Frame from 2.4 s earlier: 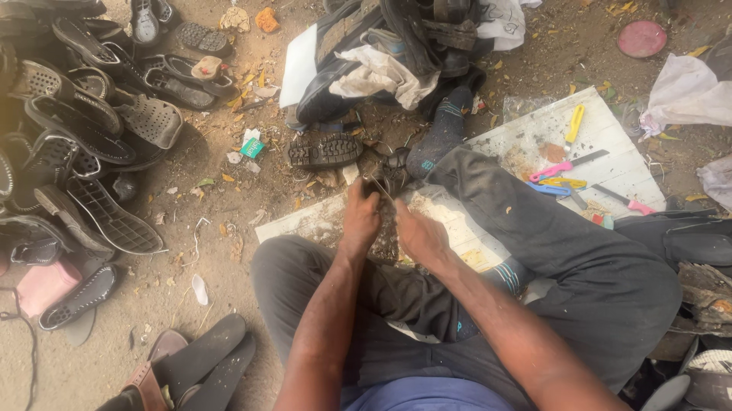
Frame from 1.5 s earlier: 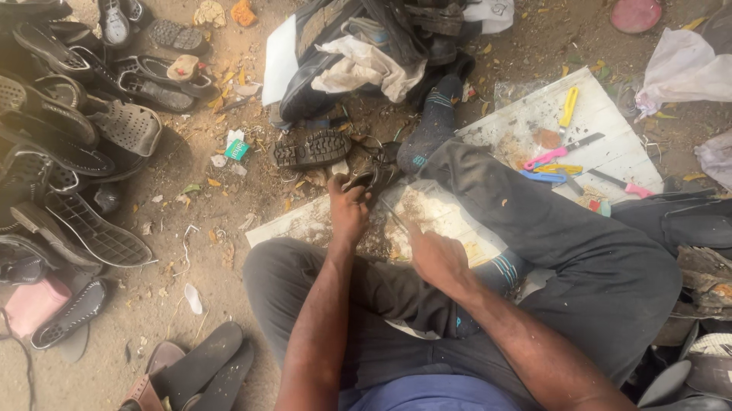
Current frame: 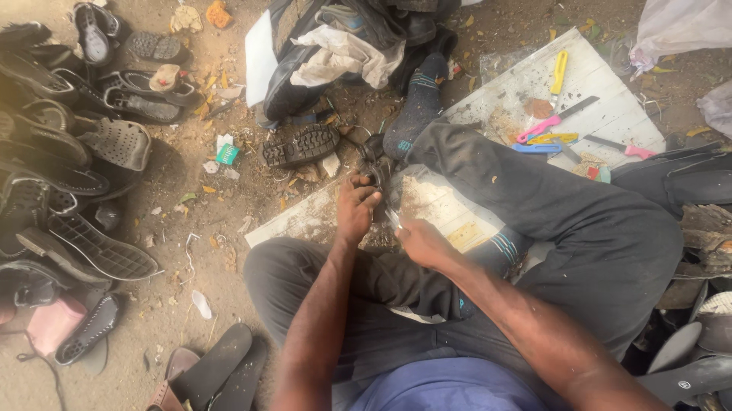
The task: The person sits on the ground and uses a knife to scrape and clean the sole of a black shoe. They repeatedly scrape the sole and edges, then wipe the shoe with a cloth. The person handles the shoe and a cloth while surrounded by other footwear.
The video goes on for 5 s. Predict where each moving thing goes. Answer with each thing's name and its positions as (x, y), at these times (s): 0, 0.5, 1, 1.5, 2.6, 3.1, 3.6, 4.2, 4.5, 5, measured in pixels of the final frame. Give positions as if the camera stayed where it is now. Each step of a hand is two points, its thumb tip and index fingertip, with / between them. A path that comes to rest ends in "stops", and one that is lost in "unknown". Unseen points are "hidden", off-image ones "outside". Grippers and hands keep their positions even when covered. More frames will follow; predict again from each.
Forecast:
knife with yellow handle: (396, 221) (406, 234) (410, 242) (406, 229) (418, 232) (433, 231) (426, 235) (438, 212) (416, 193) (406, 204)
black shoe: (373, 172) (380, 176) (386, 174) (389, 173) (395, 179) (413, 184) (413, 183) (384, 189) (382, 189) (391, 178)
left hand: (380, 194)/(380, 191) (391, 197)/(394, 199) (401, 200)/(403, 196) (405, 200)/(410, 202) (411, 219)/(408, 211) (437, 206)/(433, 200) (430, 188)/(429, 186) (416, 196)/(414, 193) (405, 184)/(405, 177) (398, 174)/(395, 171)
right hand: (396, 224)/(397, 224) (406, 242)/(406, 238) (409, 246)/(411, 239) (405, 235)/(408, 232) (413, 238)/(417, 232) (427, 235)/(431, 233) (419, 234)/(421, 225) (435, 220)/(437, 206) (416, 200)/(421, 201) (407, 224)/(411, 212)

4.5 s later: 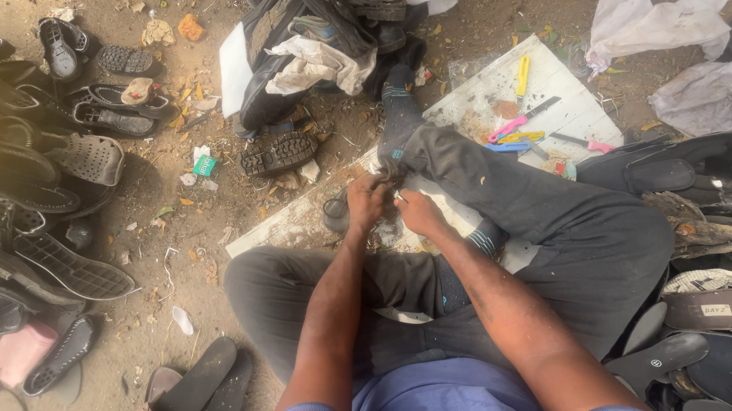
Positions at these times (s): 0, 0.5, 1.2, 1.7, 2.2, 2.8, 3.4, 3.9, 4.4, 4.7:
knife with yellow handle: (397, 195) (388, 205) (395, 201) (381, 206) (375, 221) (367, 185) (690, 210) (405, 210) (394, 201) (402, 234)
black shoe: (364, 192) (373, 181) (370, 183) (359, 182) (357, 185) (347, 195) (360, 180) (355, 167) (363, 172) (362, 172)
left hand: (386, 186)/(386, 179) (379, 177)/(376, 174) (383, 188)/(375, 177) (367, 178)/(368, 173) (355, 174)/(357, 167) (307, 182)/(306, 180) (368, 200)/(347, 174) (380, 180)/(350, 174) (378, 181)/(351, 182) (373, 176)/(354, 178)
right hand: (397, 202)/(403, 203) (390, 225)/(393, 213) (393, 207)/(395, 199) (386, 220)/(387, 207) (378, 234)/(380, 224) (370, 212)/(375, 202) (550, 169)/(561, 177) (427, 234)/(420, 225) (394, 212)/(401, 215) (401, 243)/(405, 241)

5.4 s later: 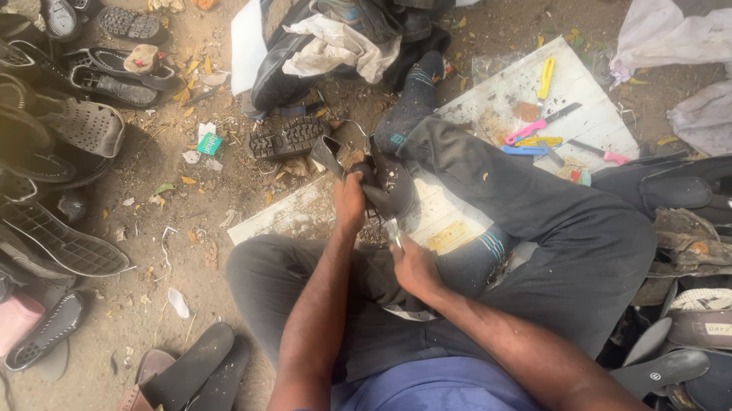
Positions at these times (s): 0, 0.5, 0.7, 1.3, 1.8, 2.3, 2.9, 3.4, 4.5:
knife with yellow handle: (396, 234) (381, 174) (372, 161) (371, 160) (397, 198) (383, 192) (386, 202) (431, 230) (389, 194)
black shoe: (375, 183) (360, 191) (359, 187) (363, 190) (382, 192) (376, 191) (384, 188) (389, 190) (361, 181)
black leather shoe upper: hidden hidden hidden hidden hidden hidden (340, 229) (347, 239) (339, 175)
left hand: (356, 174)/(360, 172) (359, 179)/(340, 150) (366, 166)/(359, 176) (365, 170)/(359, 180) (361, 170)/(356, 180) (361, 175)/(355, 183) (381, 205)/(372, 211) (386, 236)/(377, 231) (352, 174)/(343, 162)
right hand: (391, 244)/(396, 240) (394, 195)/(394, 173) (381, 179)/(380, 160) (384, 185)/(380, 164) (415, 217)/(409, 197) (397, 209)/(390, 192) (401, 216)/(392, 208) (459, 249)/(439, 228) (402, 212)/(397, 194)

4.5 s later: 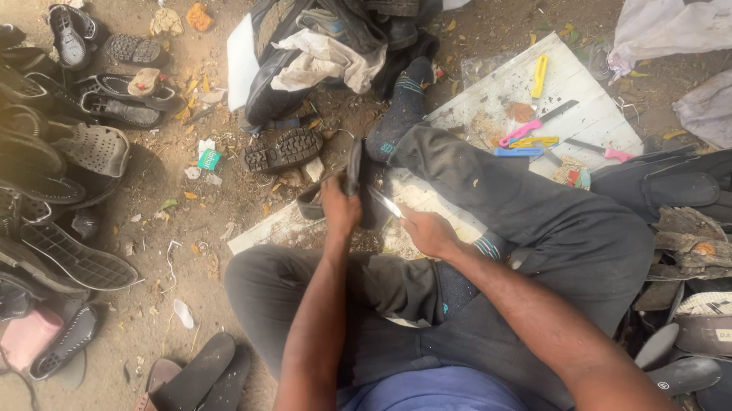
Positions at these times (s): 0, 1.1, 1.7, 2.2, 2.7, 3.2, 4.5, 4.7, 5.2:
knife with yellow handle: (388, 204) (389, 215) (397, 210) (401, 183) (399, 193) (397, 185) (387, 208) (389, 209) (369, 205)
black shoe: (360, 192) (384, 191) (384, 183) (276, 163) hidden hidden hidden hidden hidden
black shoe with treaded sole: (281, 151) (281, 151) (281, 151) (281, 151) (291, 146) (343, 190) (365, 188) stops
black leather shoe upper: (339, 187) (338, 148) hidden hidden hidden hidden hidden hidden hidden
left hand: (351, 186)/(342, 174) (359, 169)/(357, 169) (373, 191)/(360, 194) (249, 183)/(258, 193) (293, 171)/(277, 135) (309, 178)/(307, 189) (369, 217)/(353, 207) (360, 210)/(359, 203) (361, 217)/(361, 209)
right hand: (402, 222)/(397, 204) (407, 232)/(403, 216) (409, 223)/(403, 206) (415, 206)/(413, 186) (414, 212)/(411, 194) (411, 207)/(411, 188) (408, 228)/(403, 210) (406, 229)/(403, 210) (391, 226)/(388, 207)

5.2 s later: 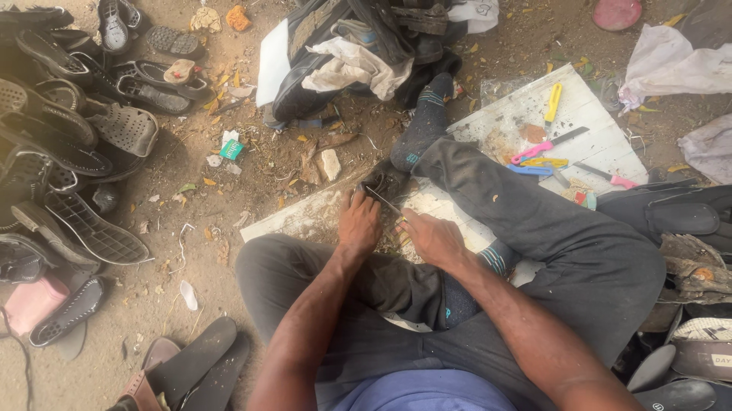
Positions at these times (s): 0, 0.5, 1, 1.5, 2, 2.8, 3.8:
knife with yellow handle: (387, 203) (386, 202) (384, 207) (393, 211) (397, 229) (411, 245) (407, 261)
black shoe with treaded sole: (381, 186) (382, 183) (384, 187) (385, 188) (392, 194) (409, 196) (413, 208)
left hand: (376, 214)/(376, 207) (372, 211)/(374, 208) (377, 209)/(376, 205) (374, 205)/(375, 202) (384, 214)/(381, 209) (410, 221)/(411, 217) (402, 225)/(410, 221)
right hand: (406, 225)/(405, 206) (407, 231)/(404, 210) (406, 236)/(402, 214) (398, 222)/(399, 220) (398, 238)/(398, 243) (408, 253)/(408, 250) (401, 263)/(401, 258)

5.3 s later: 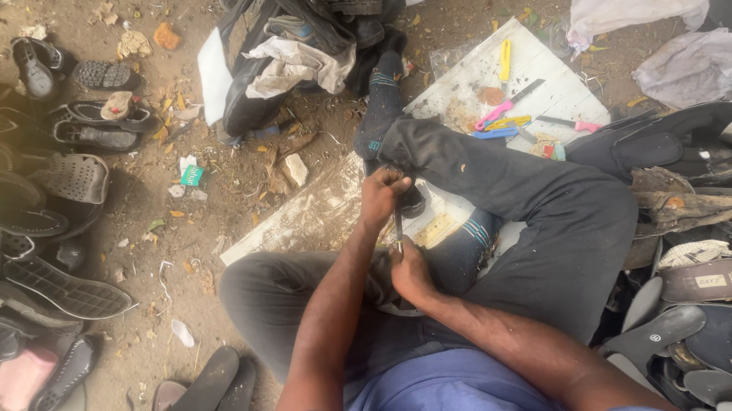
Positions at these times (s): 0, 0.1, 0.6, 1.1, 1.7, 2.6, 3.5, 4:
knife with yellow handle: (399, 232) (397, 226) (413, 220) (385, 193) (387, 222) (386, 197) (376, 227) (367, 239)
black shoe with treaded sole: (403, 193) (403, 196) (394, 193) (358, 185) (355, 184) (351, 178) (350, 188) (354, 191)
left hand: (408, 182)/(406, 185) (409, 182)/(406, 183) (403, 207)/(393, 203) (369, 179)/(365, 181) (362, 182)/(364, 185) (368, 180)/(355, 180) (348, 173)/(347, 166) (341, 174)/(335, 171)
right hand: (394, 241)/(396, 238) (391, 235)/(392, 232) (409, 231)/(409, 223) (385, 196)/(390, 193) (388, 227)/(388, 212) (388, 205)/(386, 192) (379, 238)/(382, 235) (363, 249)/(368, 239)

